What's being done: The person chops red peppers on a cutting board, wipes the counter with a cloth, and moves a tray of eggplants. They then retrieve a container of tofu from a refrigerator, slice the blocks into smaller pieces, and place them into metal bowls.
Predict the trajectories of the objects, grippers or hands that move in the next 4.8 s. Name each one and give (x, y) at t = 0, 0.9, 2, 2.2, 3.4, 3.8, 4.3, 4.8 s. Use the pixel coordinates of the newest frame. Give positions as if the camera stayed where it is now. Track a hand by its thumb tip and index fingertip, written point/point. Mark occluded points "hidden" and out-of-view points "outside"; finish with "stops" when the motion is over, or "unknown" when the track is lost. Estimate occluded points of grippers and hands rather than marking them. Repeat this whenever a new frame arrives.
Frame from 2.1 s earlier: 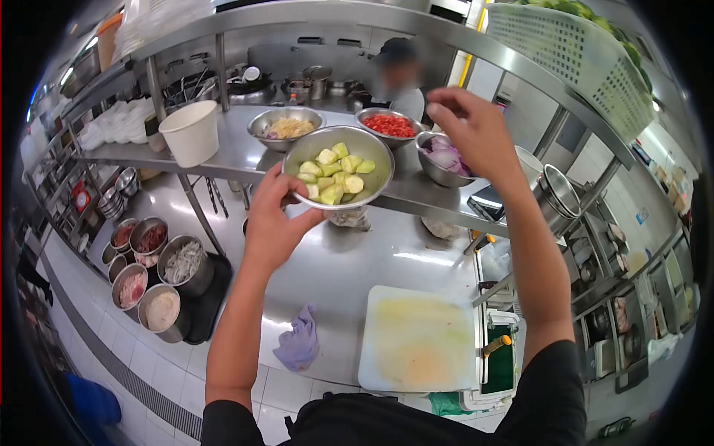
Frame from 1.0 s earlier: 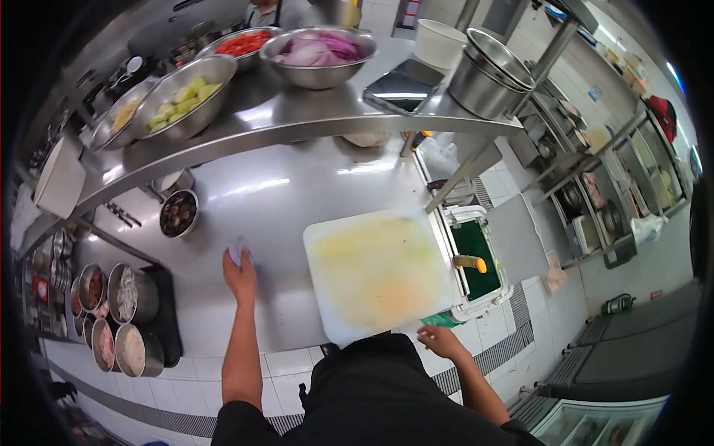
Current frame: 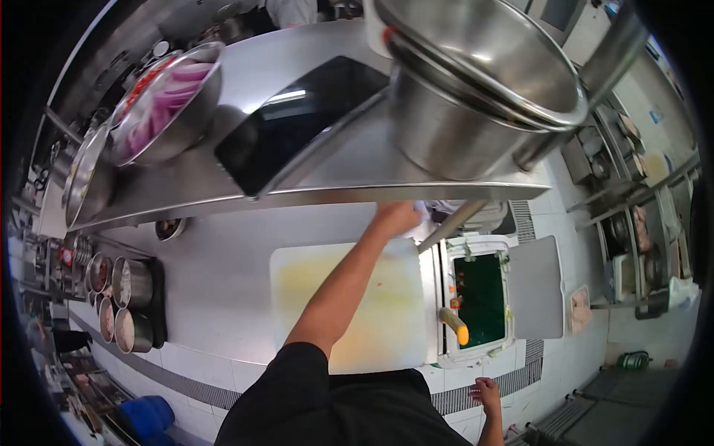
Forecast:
purple cloth: (418, 217) (175, 312) (411, 278) (453, 291) (252, 397) (207, 319) (254, 344) (404, 318)
yellow-handled knife: (454, 324) (454, 324) (454, 324) (454, 324) (454, 324) (454, 324) (454, 324) (453, 288)
left hand: (419, 211)/(414, 197) (187, 315)/(182, 305) (431, 288)/(430, 276) (439, 275)/(437, 271) (238, 407)/(235, 398) (213, 327)/(198, 316) (254, 357)/(248, 340) (438, 343)/(437, 338)
right hand: (478, 381)/(475, 380) (427, 377)/(427, 377) (484, 387)/(482, 387) (498, 370)/(494, 370) (436, 375)/(436, 376) (433, 385)/(434, 384) (439, 316)/(450, 301) (463, 299)/(461, 291)

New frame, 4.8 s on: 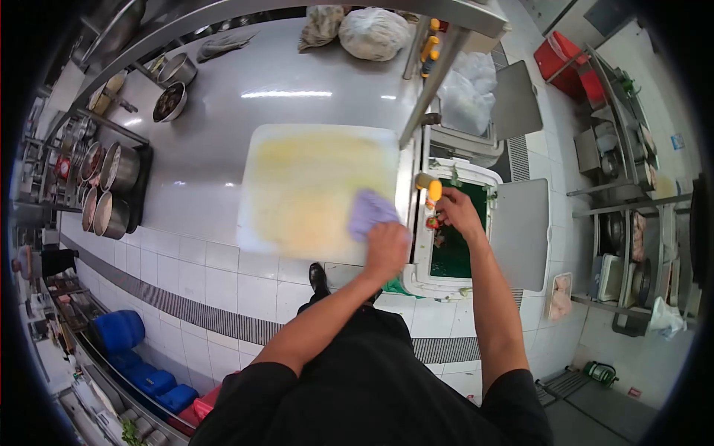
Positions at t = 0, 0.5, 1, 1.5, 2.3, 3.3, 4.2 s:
purple cloth: (374, 214) (404, 251) (235, 211) (239, 210) (156, 204) stops
left hand: (405, 242)/(404, 235) (415, 270)/(417, 258) (241, 228)/(226, 224) (240, 229)/(230, 223) (214, 221)/(199, 204) (212, 261)/(218, 258) (295, 375)/(295, 373)
right hand: (439, 200)/(438, 195) (471, 306)/(467, 306) (384, 245)/(396, 235) (386, 246)/(395, 243) (383, 327)/(386, 320) (368, 266)/(384, 247) (424, 303)/(422, 298)

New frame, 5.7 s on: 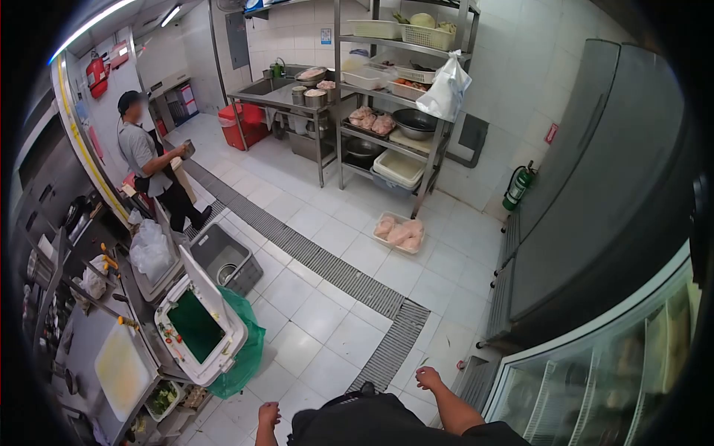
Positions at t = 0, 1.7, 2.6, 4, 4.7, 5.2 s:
white tray of eggplants: (415, 75) (415, 75) (415, 70) (383, 65) stops

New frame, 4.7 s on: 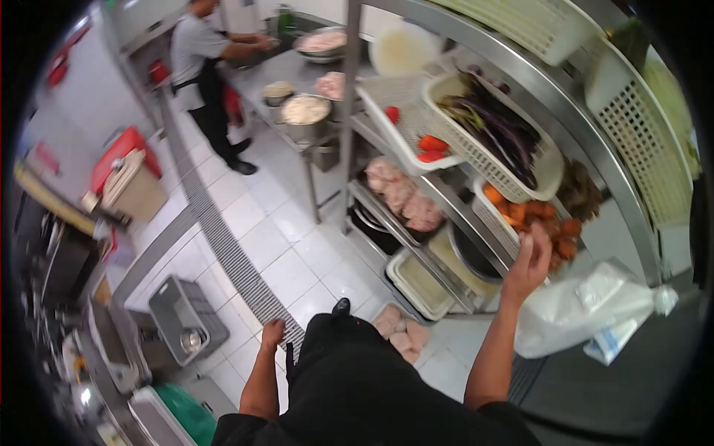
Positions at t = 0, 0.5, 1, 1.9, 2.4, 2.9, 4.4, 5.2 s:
left hand: (283, 321)/(284, 323) outside outside outside outside unknown
right hand: (521, 236)/(528, 228) (371, 395)/(381, 393) (258, 441)/(255, 437) outside outside outside outside outside

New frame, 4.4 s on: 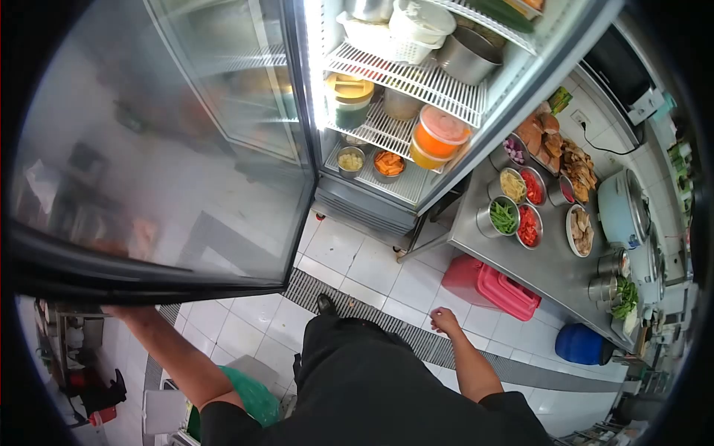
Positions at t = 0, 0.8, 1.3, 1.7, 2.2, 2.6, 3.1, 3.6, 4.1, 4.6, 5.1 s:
glass door of the vegetable refrigerator: (167, 151) (287, 160) stops
steel cup of carrot slices: (388, 165) (387, 165) (410, 170) (415, 161) stops
steel cup of yellow chunks: (350, 162) (350, 162) (352, 162) (380, 165) (387, 160) (388, 158) (390, 165) stops
large steel bowl of tofu pieces: hidden (350, 142) (350, 142) (350, 142) (356, 142) (347, 149) (334, 194) (324, 222) (320, 227) (275, 339) outside
small steel bowl of tofu pieces: hidden (388, 136) (388, 136) (388, 136) (388, 136) (388, 136) (388, 136) (369, 148) (349, 161) (317, 271) outside
left hand: (86, 282)/(94, 260) (223, 273)/(224, 272) (341, 166)/(334, 169) (365, 164)/(364, 169) (348, 145)/(348, 149) (340, 161)/(342, 163) (319, 216)/(323, 219) (308, 241)/(312, 241) (304, 250)/(308, 249) (290, 365)/(294, 363) outside
right hand: (430, 314)/(430, 314) (393, 174)/(389, 185) (411, 175)/(413, 180) (393, 162)/(395, 166) (393, 139)/(393, 143) (383, 168)/(386, 168) (376, 155)/(379, 156) (371, 134)/(371, 137) (353, 174)/(353, 176) (335, 270)/(339, 273) (248, 438)/(254, 435)

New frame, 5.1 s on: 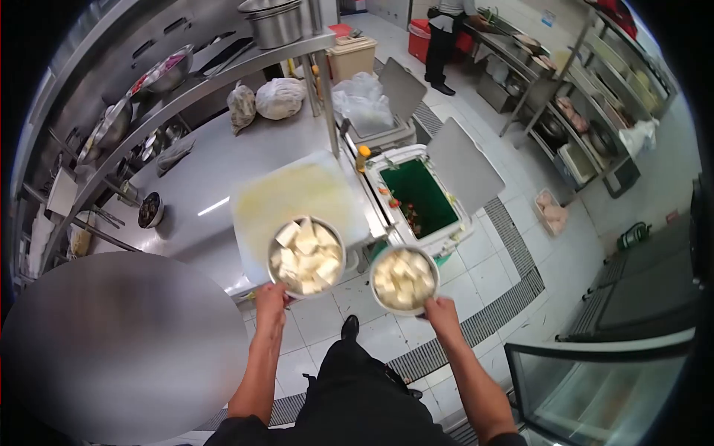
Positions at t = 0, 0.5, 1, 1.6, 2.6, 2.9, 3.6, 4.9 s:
large steel bowl of tofu pieces: (306, 256) (261, 186) (261, 186) hidden hidden hidden hidden hidden
small steel bowl of tofu pieces: (404, 280) (310, 158) hidden hidden hidden hidden hidden hidden
left hand: (286, 285)/(286, 287) (260, 220)/(267, 226) (443, 262)/(443, 268) (549, 286)/(546, 289) (623, 323)/(619, 326) (666, 362)/(666, 361) unknown
right hand: (425, 303)/(420, 309) (328, 187)/(326, 193) (560, 330)/(561, 332) (557, 351)/(556, 356) unknown

